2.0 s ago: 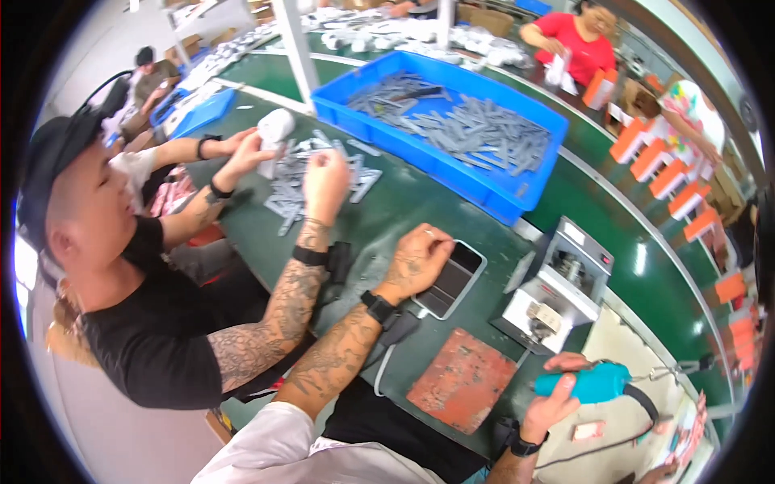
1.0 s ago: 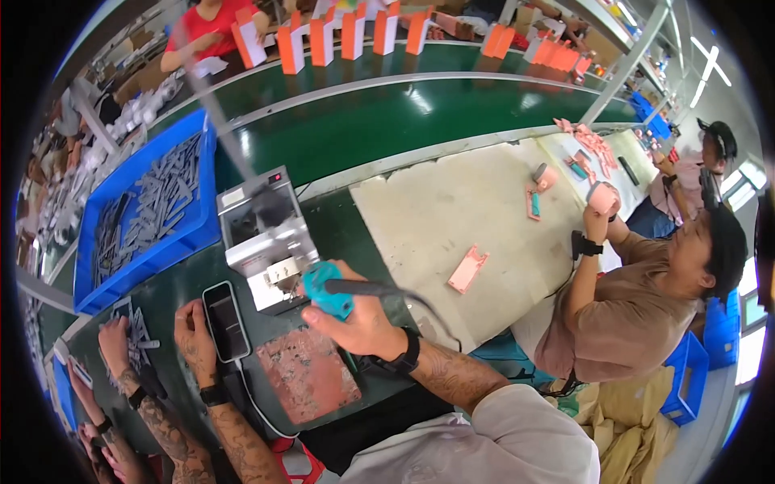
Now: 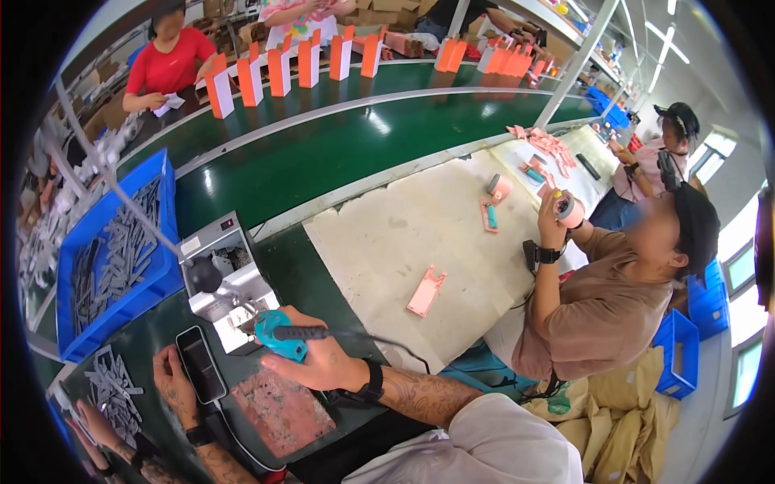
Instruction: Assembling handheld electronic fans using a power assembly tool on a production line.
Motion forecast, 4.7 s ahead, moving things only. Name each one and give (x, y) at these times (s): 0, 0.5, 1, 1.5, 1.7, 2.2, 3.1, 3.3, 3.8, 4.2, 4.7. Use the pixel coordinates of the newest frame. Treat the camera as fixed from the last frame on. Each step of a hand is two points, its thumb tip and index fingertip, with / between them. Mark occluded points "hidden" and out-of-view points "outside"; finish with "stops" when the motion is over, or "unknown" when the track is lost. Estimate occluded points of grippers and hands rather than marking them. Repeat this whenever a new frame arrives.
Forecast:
teal electric screwdriver: (280, 335) (279, 339) (282, 338) (298, 334) (320, 325) (306, 322) (291, 327) (292, 327) (319, 310) (317, 309) (317, 304)
right hand: (266, 361)/(265, 335) (265, 365)/(263, 338) (267, 361)/(267, 340) (278, 357)/(279, 339) (294, 349)/(293, 333) (278, 347)/(276, 326) (274, 349)/(266, 308) (273, 348)/(267, 305) (290, 338)/(289, 303) (290, 330)/(290, 293) (291, 325)/(289, 287)

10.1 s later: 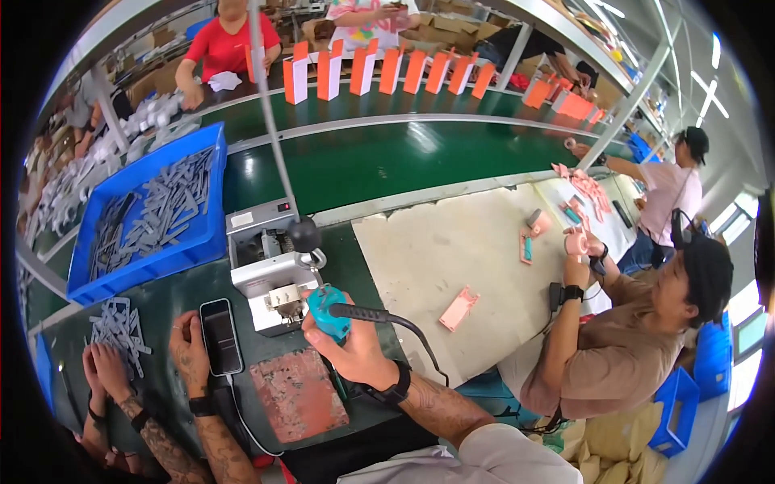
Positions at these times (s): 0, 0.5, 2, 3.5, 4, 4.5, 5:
left hand: (193, 318)/(195, 314) (191, 318)/(192, 314) (205, 316)/(205, 312) (155, 327)/(167, 331) (187, 321)/(195, 323) (192, 321)/(197, 319) (196, 319)/(197, 319)
right hand: (310, 331)/(310, 298) (305, 332)/(308, 298) (337, 320)/(340, 282) (332, 317)/(332, 280) (331, 318)/(334, 280) stops

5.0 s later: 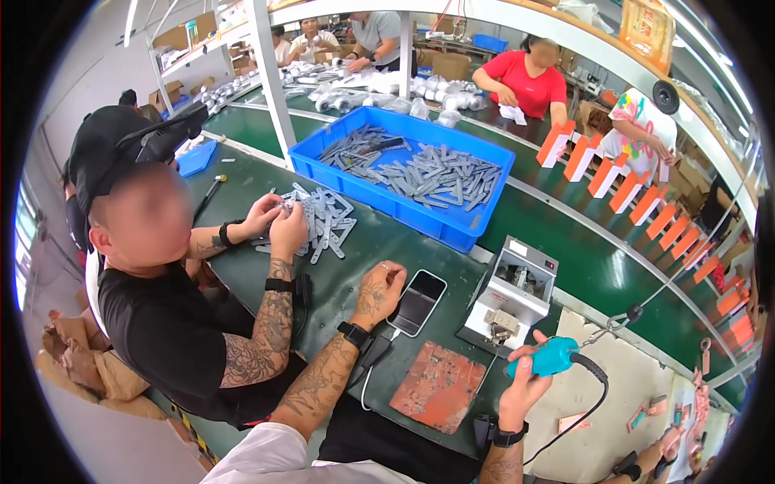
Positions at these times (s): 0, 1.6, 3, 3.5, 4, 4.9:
orange plastic tea bottle: (645, 36) (645, 36) hidden hidden hidden (317, 295)
left hand: (402, 273)/(400, 273) (407, 275)/(404, 274) outside unknown

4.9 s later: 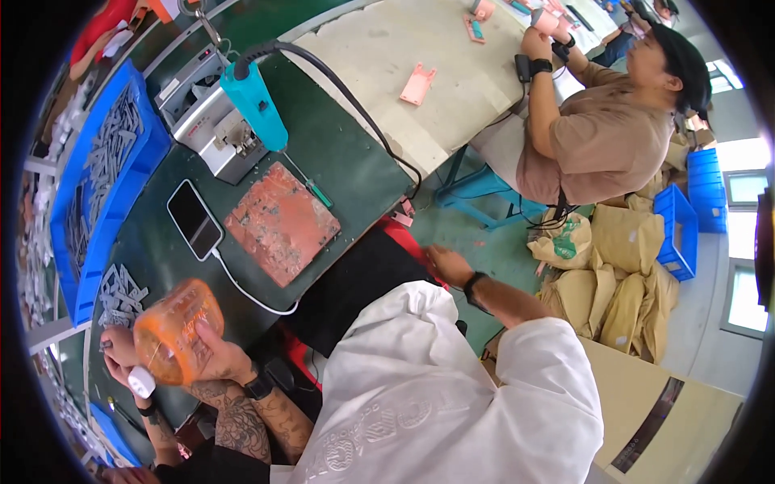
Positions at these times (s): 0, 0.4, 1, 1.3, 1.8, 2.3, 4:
orange plastic tea bottle: (177, 333) (184, 331) (211, 341) (293, 297) (325, 316) (411, 292) (344, 288)
white bottle cap: (140, 382) (147, 362) (183, 375) (302, 303) (336, 339) hidden (420, 233)
left hand: (195, 333)/(168, 336) (199, 343)/(178, 348) (230, 327)/(203, 338) (308, 301)/(263, 284) (357, 298)/(300, 287) (406, 321)/(366, 265) (361, 323)/(296, 261)
right hand: (425, 264)/(420, 248) (492, 352)/(493, 346) (375, 264)/(394, 249) (299, 326)/(298, 253) (332, 311)/(360, 258) (436, 320)/(456, 248) (423, 273)/(345, 298)

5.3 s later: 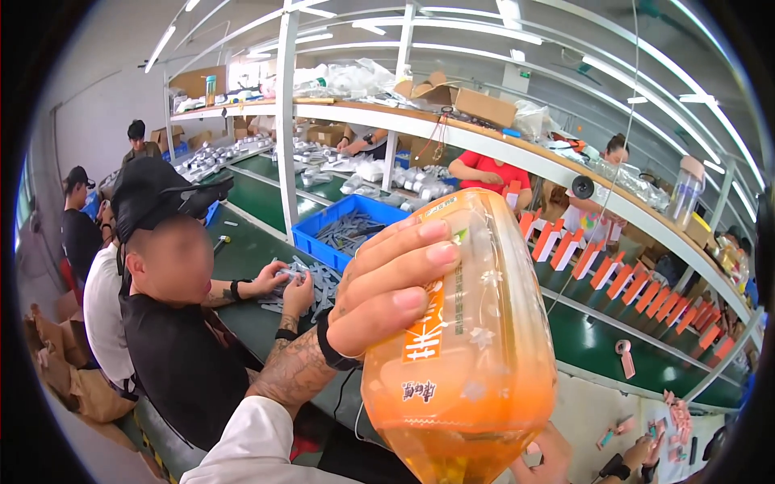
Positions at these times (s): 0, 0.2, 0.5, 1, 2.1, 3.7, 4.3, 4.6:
orange plastic tea bottle: (460, 339) (461, 331) (463, 329) (458, 333) (427, 441) (411, 449) (413, 450) (422, 451)
white bottle cap: (533, 455) (534, 454) (534, 456) (530, 454) (481, 451) (456, 447) (462, 448) hidden
left hand: (450, 315)/(415, 303) (447, 308)/(405, 294) (447, 304)/(401, 288) (444, 312)/(394, 295) (432, 478)/(441, 422) (407, 477)/(429, 438) (408, 477)/(429, 435) (421, 472)/(436, 429)
right hand: (509, 452)/(516, 428) (510, 452)/(516, 428) (508, 451)/(515, 427) (505, 449)/(512, 424) (485, 471)/(495, 435) (458, 465)/(478, 447) (456, 458)/(482, 445) (467, 437)/(481, 444)

